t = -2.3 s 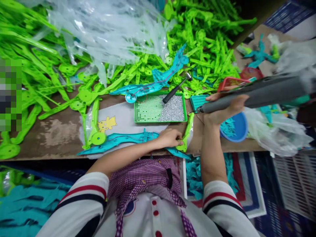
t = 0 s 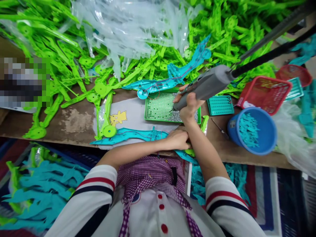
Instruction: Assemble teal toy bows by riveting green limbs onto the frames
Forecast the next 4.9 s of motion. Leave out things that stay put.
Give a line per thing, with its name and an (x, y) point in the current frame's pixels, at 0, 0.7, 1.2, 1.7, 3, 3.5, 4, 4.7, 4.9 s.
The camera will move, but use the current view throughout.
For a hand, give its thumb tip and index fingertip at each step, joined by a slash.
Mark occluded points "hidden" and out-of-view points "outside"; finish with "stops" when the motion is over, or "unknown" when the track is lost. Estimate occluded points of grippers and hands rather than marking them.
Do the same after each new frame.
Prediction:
grey electric screwdriver: (205, 87) (289, 151) (262, 141) (250, 104) (282, 156) (247, 150) (247, 136) (250, 107) (255, 103)
left hand: (192, 146)/(191, 136) (192, 146)/(189, 144) (192, 146)/(189, 144) (193, 147)/(190, 143) (191, 136)/(190, 134) (192, 136)/(190, 135) (193, 137)/(193, 134) (152, 135)/(152, 134) (161, 129)/(163, 124)
right hand: (190, 92)/(181, 90) (286, 159)/(245, 137) (259, 146)/(235, 132) (249, 122)/(215, 101) (268, 167)/(236, 143) (236, 158)/(219, 141) (236, 151)/(217, 126) (207, 129)/(221, 121) unknown

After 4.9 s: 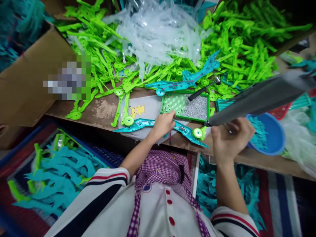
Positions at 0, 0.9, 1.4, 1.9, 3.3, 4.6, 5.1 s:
left hand: (173, 122)/(176, 118) (169, 128)/(169, 128) (171, 126)/(173, 129) (170, 125)/(170, 126) (168, 129)/(169, 129) stops

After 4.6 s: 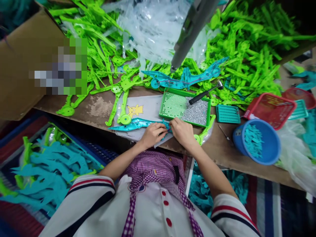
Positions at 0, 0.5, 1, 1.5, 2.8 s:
left hand: (167, 132)/(167, 131) (167, 132)/(167, 132) (167, 132)/(168, 132) (167, 132)/(168, 132) (165, 144)/(172, 131)

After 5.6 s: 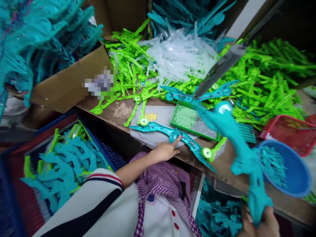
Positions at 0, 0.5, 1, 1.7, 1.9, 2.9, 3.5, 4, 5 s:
teal bow cover half: hidden (184, 137) (179, 136) (175, 134) stops
left hand: (179, 152)/(179, 136) (179, 152)/(177, 142) (178, 151)/(174, 152) (176, 148)/(173, 144) (176, 147)/(172, 146) (159, 130)/(163, 124) (157, 135)/(164, 126) (164, 135)/(169, 128) (164, 135)/(167, 128)

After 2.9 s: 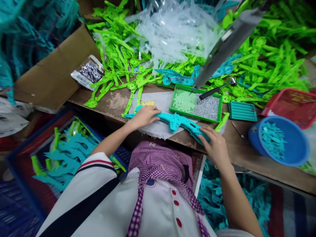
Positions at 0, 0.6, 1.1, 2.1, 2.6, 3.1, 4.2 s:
grey electric screwdriver: (228, 47) (228, 47) (228, 47) (228, 47) (228, 47) (228, 47) (207, 79)
left hand: (158, 117)/(162, 111) (157, 122)/(163, 113) (164, 121)/(168, 114) (164, 121)/(167, 114) (167, 123)/(168, 116) stops
right hand: (199, 135)/(198, 128) (209, 138)/(211, 129) (209, 143)/(211, 140) (206, 146)/(208, 143) (172, 115)/(168, 110) (183, 105)/(185, 95) (197, 75)/(189, 80)

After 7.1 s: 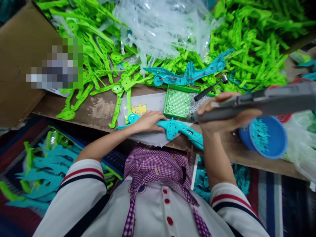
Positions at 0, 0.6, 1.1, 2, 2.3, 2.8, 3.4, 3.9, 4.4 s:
grey electric screwdriver: (254, 105) (219, 133) (215, 138) (241, 139) (235, 138) (234, 132) (209, 89) (212, 88) (174, 100)
teal bow frame with green limbs: (171, 130) (171, 130) (171, 130) (170, 132) (171, 132) (176, 136) (177, 135) (178, 135) (175, 131)
teal bow cover half: (172, 128) (172, 128) (172, 128) (171, 129) (171, 130) (177, 133) (178, 133) (178, 132) (176, 129)
left hand: (164, 130)/(167, 121) (164, 131)/(167, 121) (164, 131)/(167, 121) (129, 118)/(123, 113) (132, 119)/(124, 112) (140, 119)/(131, 115) (143, 120)/(133, 115) stops
right hand: (245, 112)/(210, 103) (209, 145)/(188, 129) (206, 148)/(189, 133) (229, 142)/(207, 128) (227, 144)/(204, 128) (225, 136)/(201, 121) (200, 87)/(192, 90) (207, 87)/(198, 87) (154, 113)/(138, 105)

